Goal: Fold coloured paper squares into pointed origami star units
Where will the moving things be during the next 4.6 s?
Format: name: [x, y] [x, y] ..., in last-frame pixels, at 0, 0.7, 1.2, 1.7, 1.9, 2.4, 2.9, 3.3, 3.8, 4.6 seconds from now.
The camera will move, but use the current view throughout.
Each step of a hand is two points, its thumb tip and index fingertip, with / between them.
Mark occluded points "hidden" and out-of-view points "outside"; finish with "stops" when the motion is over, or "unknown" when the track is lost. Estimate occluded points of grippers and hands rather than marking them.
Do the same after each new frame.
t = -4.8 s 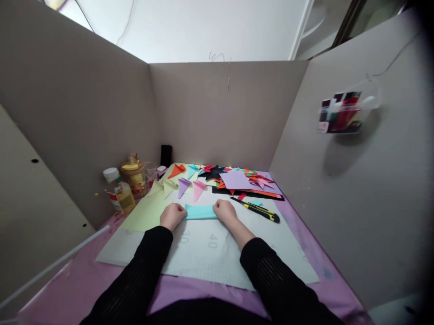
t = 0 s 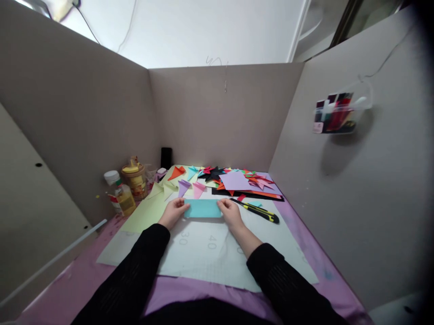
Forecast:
left hand: [191, 205]/[187, 204] [188, 203]/[184, 202] [188, 201]/[183, 202] [188, 222]/[199, 223] [189, 227]/[200, 227] [198, 232]/[206, 234] [199, 233]/[205, 235] [205, 234]/[208, 225] [206, 236]/[205, 233] [205, 235]/[206, 234]
right hand: [219, 202]/[220, 207] [215, 209]/[213, 208] [208, 217]/[203, 220] [214, 225]/[206, 227] [213, 225]/[209, 229] [216, 218]/[216, 220] [210, 213]/[211, 215] [210, 213]/[211, 215] [210, 212]/[211, 215] [212, 212]/[209, 210]

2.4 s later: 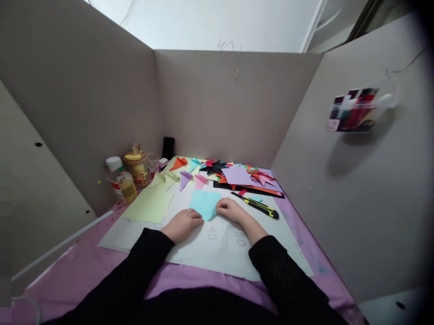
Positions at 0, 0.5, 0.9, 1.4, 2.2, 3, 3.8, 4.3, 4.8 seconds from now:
left hand: [199, 223]/[207, 224] [200, 223]/[206, 226] [206, 225]/[209, 217] [207, 227]/[206, 224] [206, 226]/[207, 225] [207, 226]/[207, 225] [207, 225]/[206, 227] [184, 206]/[198, 200] [193, 217]/[194, 220]
right hand: [217, 210]/[217, 212] [211, 205]/[212, 207] [211, 205]/[212, 207] [211, 204]/[212, 207] [213, 204]/[210, 202] [222, 210]/[218, 214] [212, 205]/[217, 200] [223, 203]/[215, 200] [211, 219]/[202, 211]

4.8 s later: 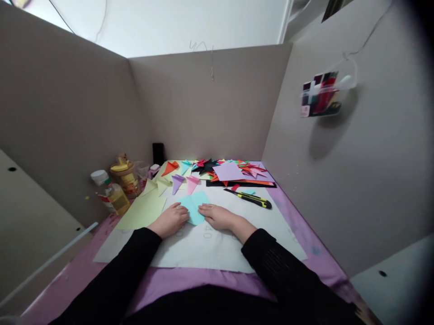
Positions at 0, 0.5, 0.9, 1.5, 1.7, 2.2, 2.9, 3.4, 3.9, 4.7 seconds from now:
left hand: [186, 219]/[189, 222] [186, 217]/[187, 219] [191, 209]/[189, 213] [192, 207]/[191, 211] [191, 207]/[192, 211] [192, 207]/[192, 210] [185, 206]/[179, 203] [196, 233]/[200, 221] [190, 225]/[195, 216] [190, 226]/[193, 218]
right hand: [206, 219]/[196, 212] [207, 231]/[196, 223] [208, 232]/[197, 220] [207, 231]/[197, 221] [207, 231]/[197, 224] [208, 234]/[197, 225] [207, 236]/[196, 228] [207, 236]/[197, 229] [207, 236]/[196, 228] [204, 231]/[196, 227]

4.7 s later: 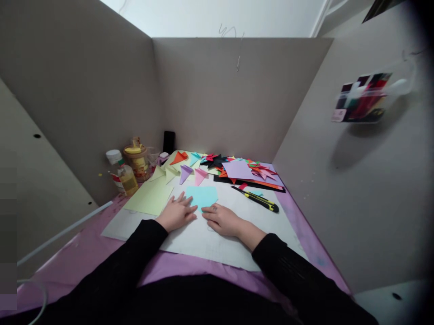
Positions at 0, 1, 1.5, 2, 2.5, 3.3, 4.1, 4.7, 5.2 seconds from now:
light blue paper square: [201, 197] [202, 197] [204, 195] [214, 188] [197, 208] [199, 201] [204, 196] [203, 201] [201, 196]
left hand: [195, 216]/[198, 208] [204, 227]/[205, 207] [202, 223]/[199, 196] [193, 202]/[187, 187] [190, 202]/[189, 188] [184, 191]/[190, 191] [192, 207]/[193, 200] [189, 205]/[193, 200] [186, 203]/[190, 200]
right hand: [209, 222]/[201, 218] [217, 206]/[214, 200] [210, 212]/[205, 201] [229, 194]/[230, 186] [217, 208]/[209, 205] [217, 204]/[215, 198] [223, 194]/[223, 196] [222, 199]/[219, 197] [220, 199]/[222, 195]

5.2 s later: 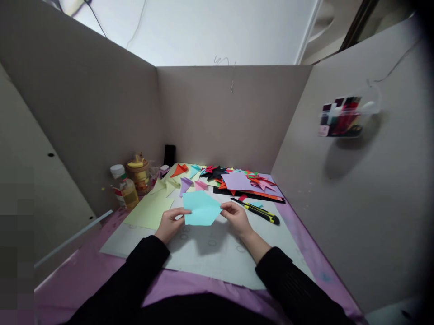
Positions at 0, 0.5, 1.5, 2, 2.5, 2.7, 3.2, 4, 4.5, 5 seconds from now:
left hand: [187, 216]/[190, 213] [189, 212]/[184, 216] [191, 210]/[183, 214] [193, 210]/[189, 199] [202, 210]/[202, 210] [203, 211]/[203, 211] [202, 210]/[203, 211] [201, 209]/[201, 212] stops
right hand: [220, 211]/[221, 208] [219, 210]/[221, 211] [217, 208]/[222, 211] [219, 208]/[223, 208] [216, 212]/[216, 210] [216, 211]/[215, 213] [217, 211]/[215, 213] [221, 207]/[220, 208] [225, 202]/[222, 203] [228, 204]/[225, 204]

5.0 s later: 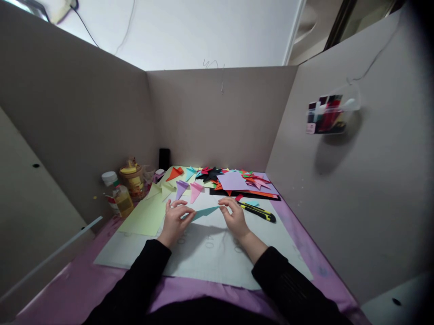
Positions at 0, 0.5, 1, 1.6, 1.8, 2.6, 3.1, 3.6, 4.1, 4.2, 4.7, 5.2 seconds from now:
light blue paper square: [205, 212] [205, 214] [206, 199] [209, 193] [209, 193] [204, 198] [203, 196] [187, 190] [202, 197] [203, 197] [201, 196] [198, 194]
left hand: [193, 212]/[194, 215] [194, 213]/[195, 216] [187, 200]/[187, 200] [218, 207]/[215, 212] [217, 208]/[214, 213] [186, 196]/[186, 197] [210, 207]/[205, 215] [196, 199]/[194, 207] [193, 198]/[192, 202] [186, 196]/[186, 198] [208, 206]/[203, 214] [203, 205]/[201, 210]
right hand: [223, 205]/[220, 205] [221, 208]/[218, 203] [224, 201]/[222, 204] [219, 205]/[219, 208] [216, 207]/[220, 213] [216, 212]/[220, 216] [213, 211]/[218, 216] [215, 209]/[218, 212] [212, 211]/[217, 216] [213, 211]/[219, 216] [212, 212]/[217, 217] [212, 209]/[212, 211]

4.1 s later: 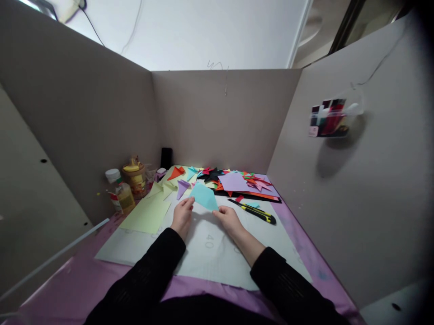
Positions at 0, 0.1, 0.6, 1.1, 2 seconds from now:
left hand: [194, 197]/[193, 201] [188, 195]/[187, 198] [209, 206]/[204, 213] [204, 205]/[202, 209] [207, 205]/[208, 208]
right hand: [213, 211]/[218, 216] [214, 211]/[219, 215] [212, 211]/[217, 217] [213, 208]/[213, 211] [212, 209]/[211, 208]

